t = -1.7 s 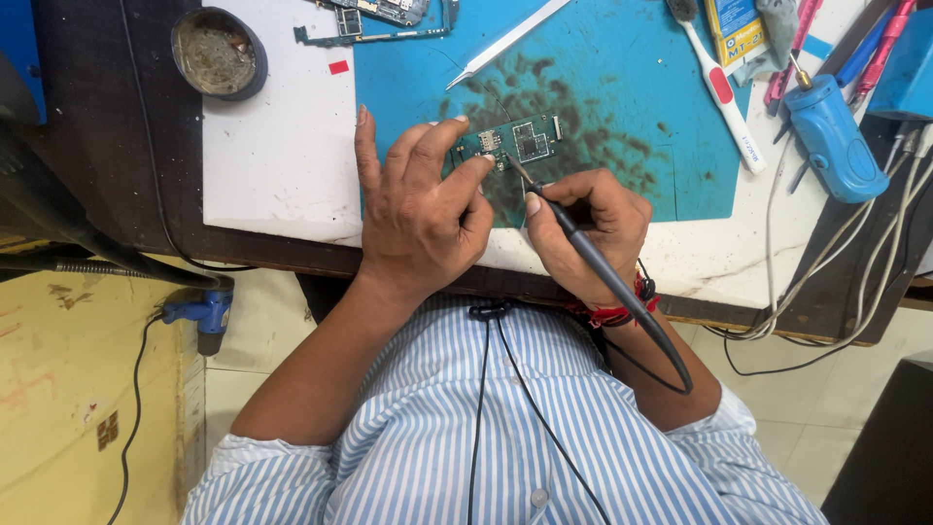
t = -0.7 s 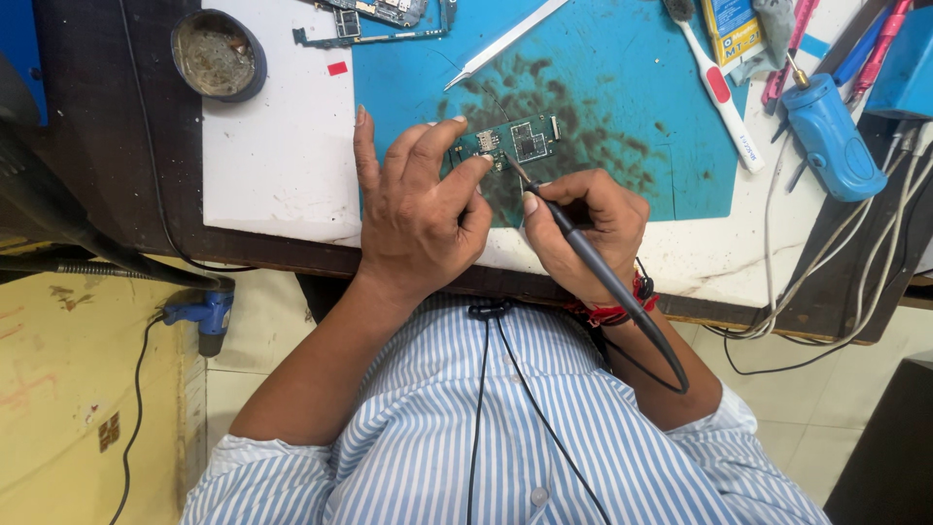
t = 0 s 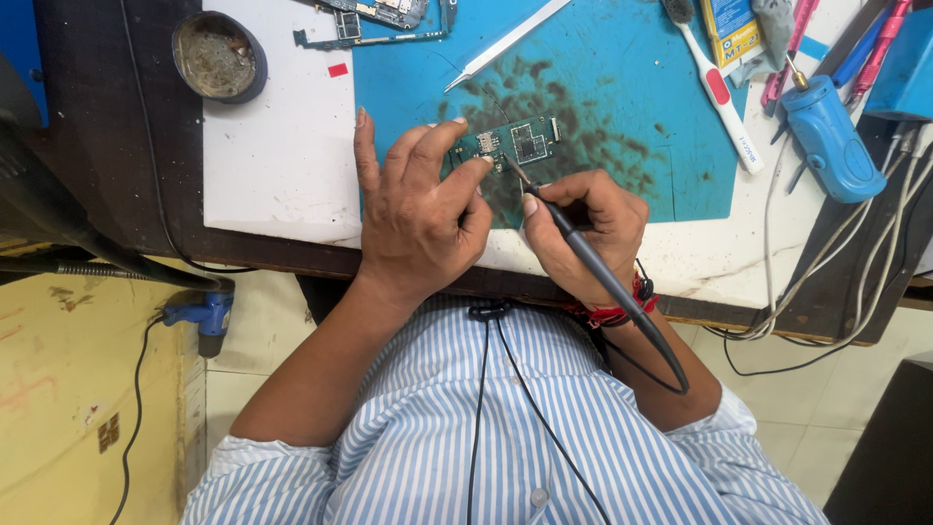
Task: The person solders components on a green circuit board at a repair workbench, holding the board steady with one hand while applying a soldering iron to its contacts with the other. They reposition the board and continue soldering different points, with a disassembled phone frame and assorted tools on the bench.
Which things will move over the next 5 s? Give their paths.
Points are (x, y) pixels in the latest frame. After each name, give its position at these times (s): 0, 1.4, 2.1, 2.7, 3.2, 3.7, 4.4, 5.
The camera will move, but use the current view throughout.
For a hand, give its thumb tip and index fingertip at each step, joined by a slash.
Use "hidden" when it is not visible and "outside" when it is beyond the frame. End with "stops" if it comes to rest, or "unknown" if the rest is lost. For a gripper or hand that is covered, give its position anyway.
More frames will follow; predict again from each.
soldering iron with dark gray handle: (580, 246) (582, 247) (582, 247) (583, 247) (580, 186) (565, 250) (574, 233) (565, 238)
right hand: (533, 195)/(551, 194) (532, 194)/(553, 193) (532, 195)/(553, 194) (534, 196)/(554, 195) (541, 163)/(563, 117) (518, 221)/(536, 177) (526, 187)/(538, 180) (517, 189)/(531, 180)

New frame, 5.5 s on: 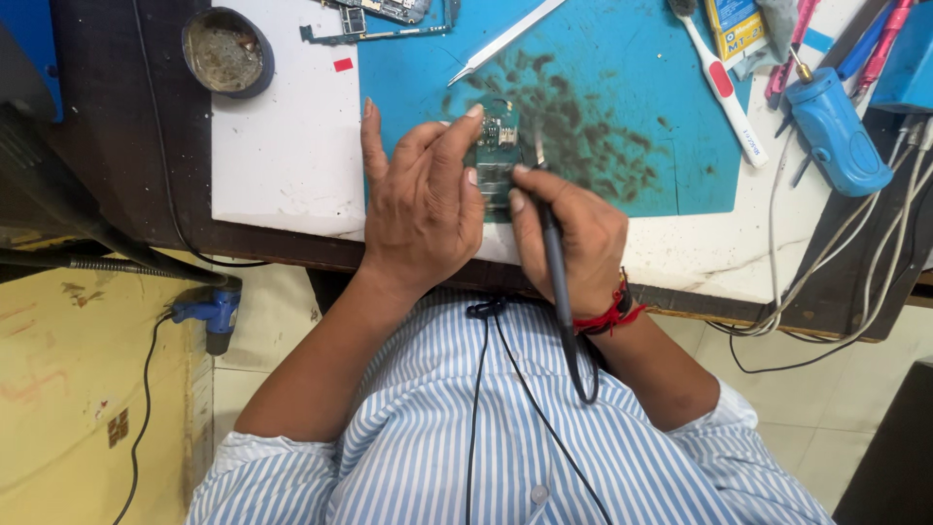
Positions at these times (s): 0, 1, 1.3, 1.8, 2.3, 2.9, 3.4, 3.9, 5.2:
soldering iron with dark gray handle: (551, 236) (617, 197) (658, 179) (642, 191) (632, 188) (633, 187) (626, 187) stops
left hand: (471, 175)/(470, 106) (465, 180)/(503, 112) (472, 175)/(495, 117) (479, 171)/(498, 125) (479, 174)/(499, 144) stops
right hand: (516, 196)/(522, 174) (577, 160)/(590, 144) (619, 156)/(607, 151) (586, 158)/(587, 160) (570, 155)/(575, 152) stops

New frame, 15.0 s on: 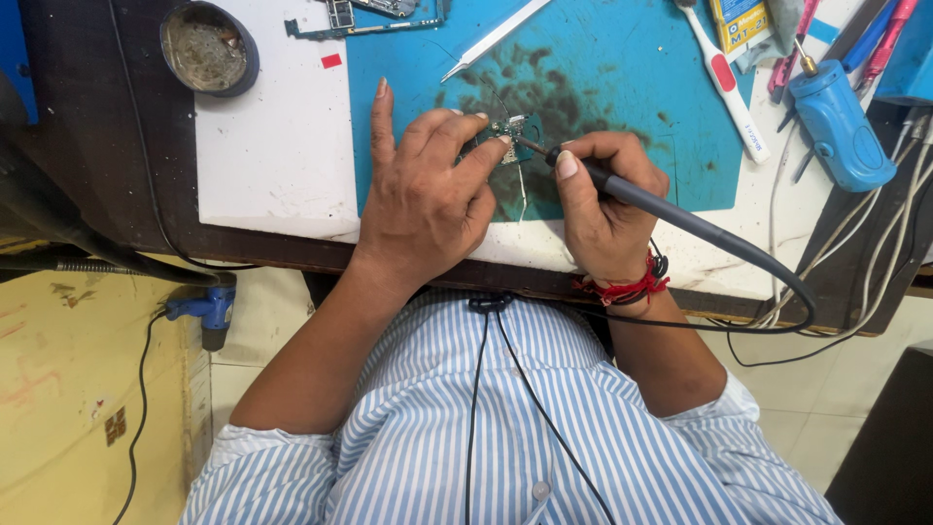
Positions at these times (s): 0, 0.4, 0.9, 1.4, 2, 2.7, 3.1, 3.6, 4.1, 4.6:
soldering iron with dark gray handle: (622, 190) (623, 190) (622, 189) (616, 191) (614, 191) (610, 191) (604, 196) (599, 202) (594, 221) (596, 220)
right hand: (566, 152)/(568, 152) (568, 152)/(572, 151) (565, 152)/(568, 152) (562, 154)/(566, 150) (560, 153)/(564, 150) (553, 154)/(558, 147) (547, 158)/(553, 152) (550, 162)/(566, 152) (542, 178)/(560, 177) (542, 175)/(558, 173)

